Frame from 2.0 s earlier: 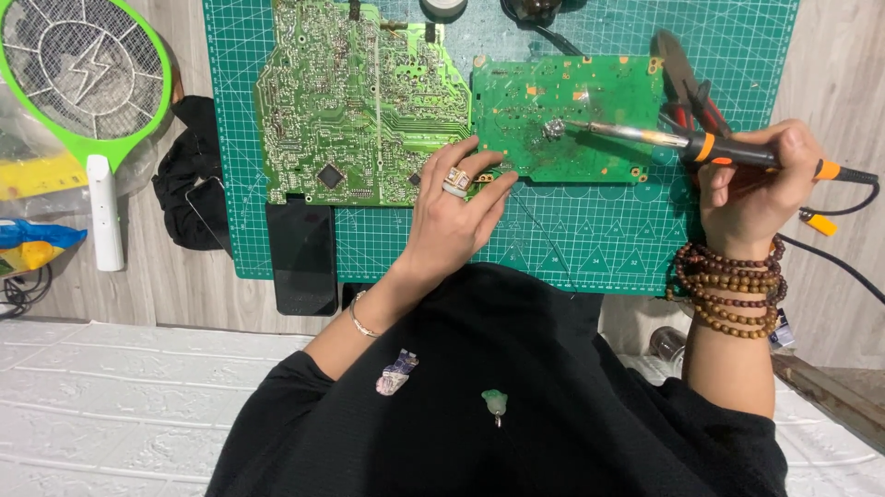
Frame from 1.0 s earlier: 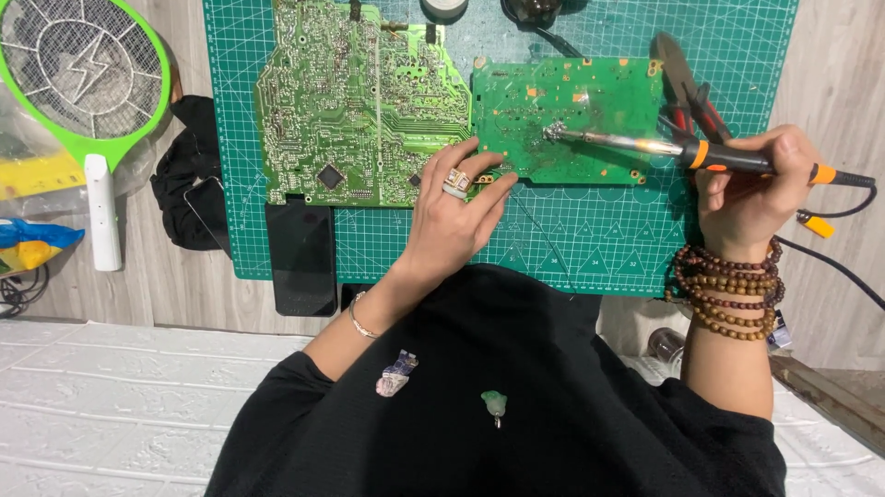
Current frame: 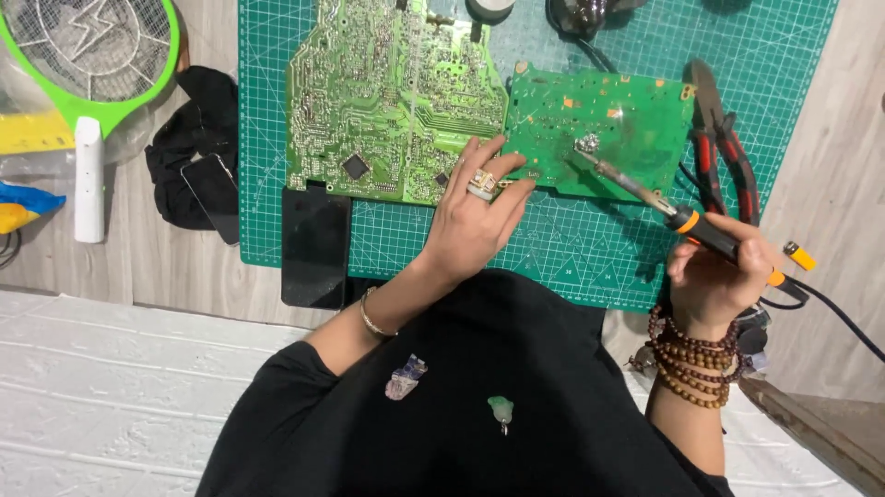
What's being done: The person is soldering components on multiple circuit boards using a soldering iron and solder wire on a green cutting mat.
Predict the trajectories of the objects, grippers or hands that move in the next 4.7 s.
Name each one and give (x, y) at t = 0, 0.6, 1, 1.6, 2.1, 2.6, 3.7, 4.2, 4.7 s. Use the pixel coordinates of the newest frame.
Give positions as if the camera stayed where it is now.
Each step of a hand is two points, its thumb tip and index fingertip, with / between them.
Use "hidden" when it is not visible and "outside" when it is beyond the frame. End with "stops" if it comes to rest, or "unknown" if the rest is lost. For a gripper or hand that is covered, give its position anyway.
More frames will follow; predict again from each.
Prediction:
black and orange soldering iron: (690, 224) (704, 220) (719, 219) (718, 227) (717, 220) (722, 221) (741, 216) (807, 21) outside
left hand: (528, 194)/(530, 179) (491, 174)/(495, 156) (494, 190)/(492, 178) (492, 196)/(487, 188) (480, 206)/(475, 200) (475, 216)/(479, 207) (501, 226)/(521, 198) (513, 241)/(520, 223) (521, 252)/(540, 239)
right hand: (754, 242)/(717, 213) (769, 239)/(732, 215) (784, 237)/(741, 213) (779, 241)/(739, 218) (776, 236)/(733, 215) (781, 237)/(742, 217) (800, 232)/(762, 210) outside/(828, 38) outside/(785, 5)

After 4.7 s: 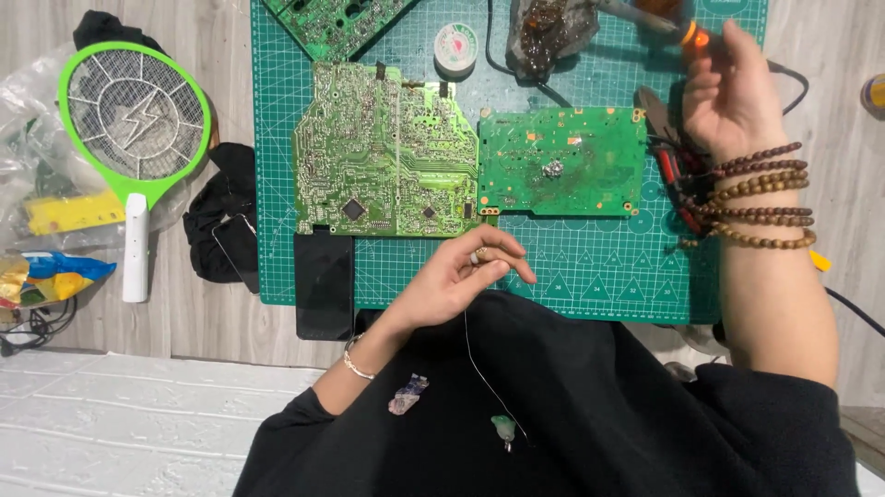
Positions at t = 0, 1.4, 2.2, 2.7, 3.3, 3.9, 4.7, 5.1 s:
thin silver solder wire: (467, 335) (468, 333) (536, 242) (513, 257) (490, 286) (460, 265) (522, 313) (514, 325)
left hand: (503, 270)/(518, 257) (502, 243)/(525, 198) (496, 256)/(502, 249) (504, 248)/(504, 237) (466, 286)/(467, 272) (405, 263)/(406, 255) (508, 318)/(505, 303) (470, 322)/(473, 324)
right hand: (729, 22)/(709, 41) (536, 247)/(529, 236) (615, 238)/(616, 238) (520, 271)/(518, 249) (510, 284)/(514, 284) (591, 275)/(593, 281) (534, 312)/(530, 303) (574, 327)/(567, 316)

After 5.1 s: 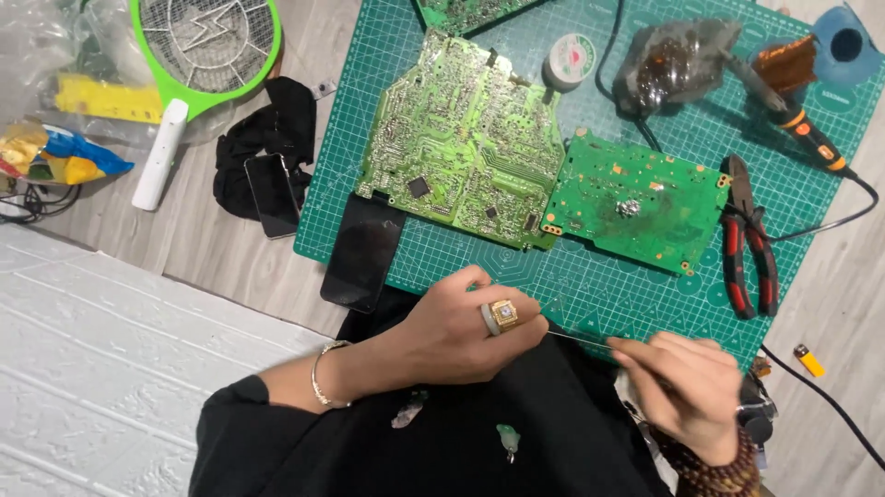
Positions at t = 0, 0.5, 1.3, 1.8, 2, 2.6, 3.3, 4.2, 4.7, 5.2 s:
black and orange soldering iron: (795, 120) (795, 120) (795, 120) (795, 120) (795, 120) (795, 120) (795, 120) (850, 178) (765, 270) (708, 304)
thin silver solder wire: (567, 335) (554, 320) (608, 329) (575, 315) (557, 265) (583, 268) (577, 261) (585, 212) stops
left hand: (532, 321)/(537, 324) (489, 303)/(498, 301) (590, 328)/(606, 319) (533, 290)/(563, 293) (537, 256)/(546, 260) (573, 259)/(566, 258) (557, 258)/(559, 256) (560, 213)/(569, 208) (564, 206)/(567, 199) (571, 209)/(571, 203)
right hand: (617, 354)/(616, 342) (714, 366)/(721, 355) (616, 330)/(615, 328) (648, 331)/(641, 329) (697, 310)/(691, 305) (631, 284)/(630, 279) (719, 253)/(717, 251) outside/(841, 178) (799, 271)/(789, 276) (718, 301)/(724, 295)

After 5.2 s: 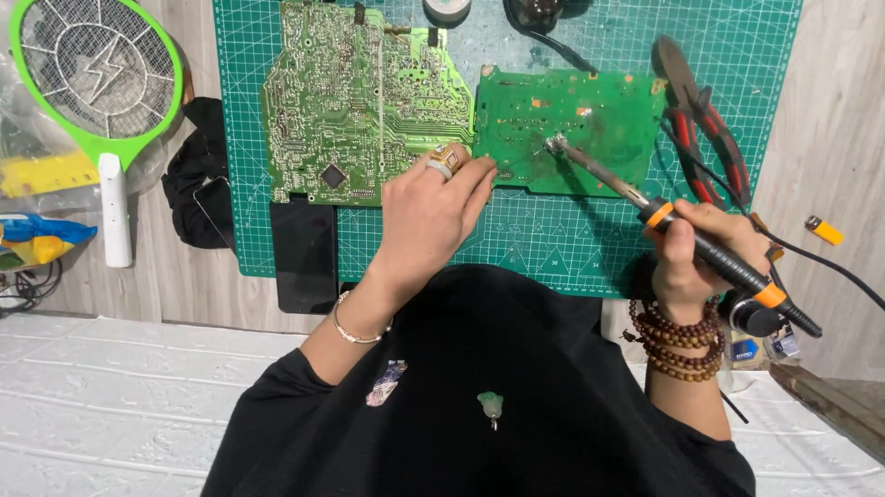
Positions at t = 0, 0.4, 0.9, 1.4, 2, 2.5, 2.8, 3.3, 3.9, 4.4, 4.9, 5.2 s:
black and orange soldering iron: (671, 222) (700, 213) (837, 104) (821, 102) (800, 99) (767, 133) (765, 136) (726, 139) (740, 139) (731, 144) (731, 146) (748, 140)
small green rectangular circuit board: (568, 134) (568, 134) (570, 140) (574, 127) (574, 122) (575, 127) (568, 125) (537, 130) (559, 121) (567, 112) (571, 102) (569, 105)
thin silver solder wire: (502, 160) (503, 158) (490, 98) (498, 117) (529, 144) (542, 150) (549, 156) (494, 144) (472, 137) (488, 110) (499, 96) (492, 90)
left hand: (488, 167)/(486, 160) (487, 167)/(487, 158) (526, 191)/(498, 94) (517, 176)/(518, 105) (507, 163)/(523, 140) (503, 167)/(528, 142) (503, 157)/(526, 137) (484, 180)/(484, 153) (509, 175)/(479, 135) (514, 165)/(484, 117) (510, 158)/(486, 115) (513, 159)/(489, 102)
right hand: (682, 215)/(690, 206) (725, 210)/(717, 205) outside/(844, 90) outside (858, 80)/(816, 86) (813, 117)/(778, 129) (810, 118)/(776, 133) (767, 122)/(751, 132) (784, 122)/(758, 134) (775, 130)/(761, 142) (774, 130)/(759, 144) (796, 126)/(770, 138)

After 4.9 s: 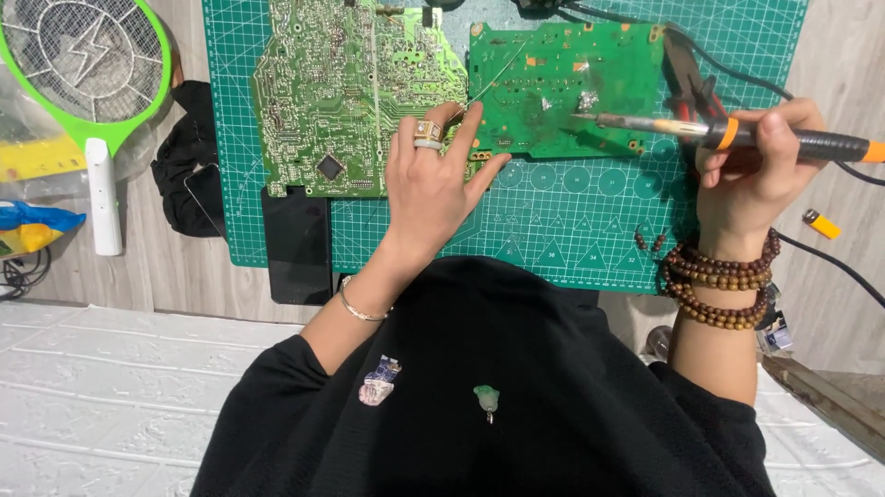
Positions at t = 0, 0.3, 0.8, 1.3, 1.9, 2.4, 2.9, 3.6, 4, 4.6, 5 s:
black and orange soldering iron: (729, 134) (746, 127) (803, 90) (799, 77) (793, 62) (779, 122) (756, 156) (759, 120) (692, 154) stops
thin silver solder wire: (491, 84) (483, 79) (489, 65) (493, 59) (493, 57) (488, 61) (486, 67) (481, 89) (488, 122) stops
red and black cutting pliers: (693, 98) (693, 98) (693, 98) (693, 98) (702, 112) (672, 148) (658, 163) (641, 167) stops
left hand: (503, 149)/(477, 104) (506, 149)/(480, 90) (507, 143)/(485, 73) (508, 143)/(493, 72) (501, 145)/(492, 70) (510, 145)/(490, 69) (513, 145)/(491, 73) (498, 137)/(497, 90) (467, 155)/(477, 124) (469, 158)/(476, 135) (471, 158)/(477, 133)
right hand: (773, 117)/(757, 132) (795, 112)/(769, 125) (862, 79)/(824, 88) outside (839, 25)/(800, 57) (823, 97)/(786, 123) (802, 136)/(764, 158) (803, 111)/(776, 114) (714, 152)/(704, 140) stops

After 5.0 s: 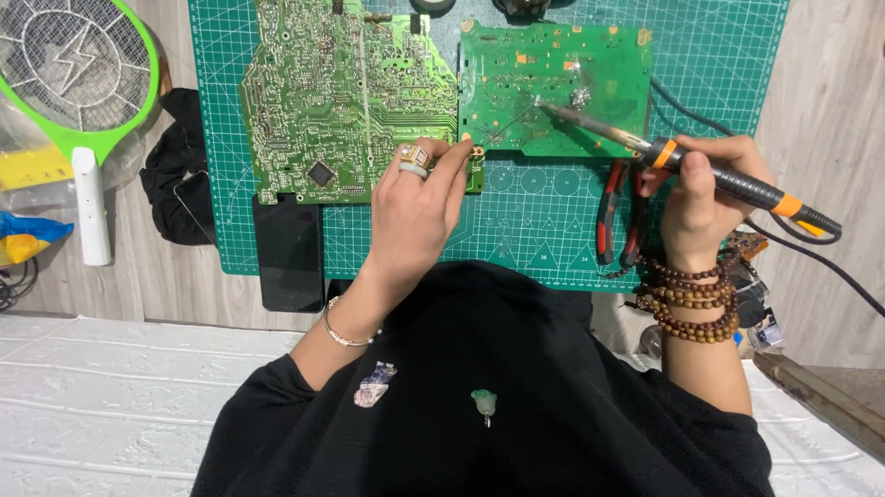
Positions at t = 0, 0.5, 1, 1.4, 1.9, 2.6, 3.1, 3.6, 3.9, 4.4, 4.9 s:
right hand: (694, 156)/(687, 150) (700, 153)/(689, 156) (695, 154)/(686, 162) (708, 152)/(699, 151) stops

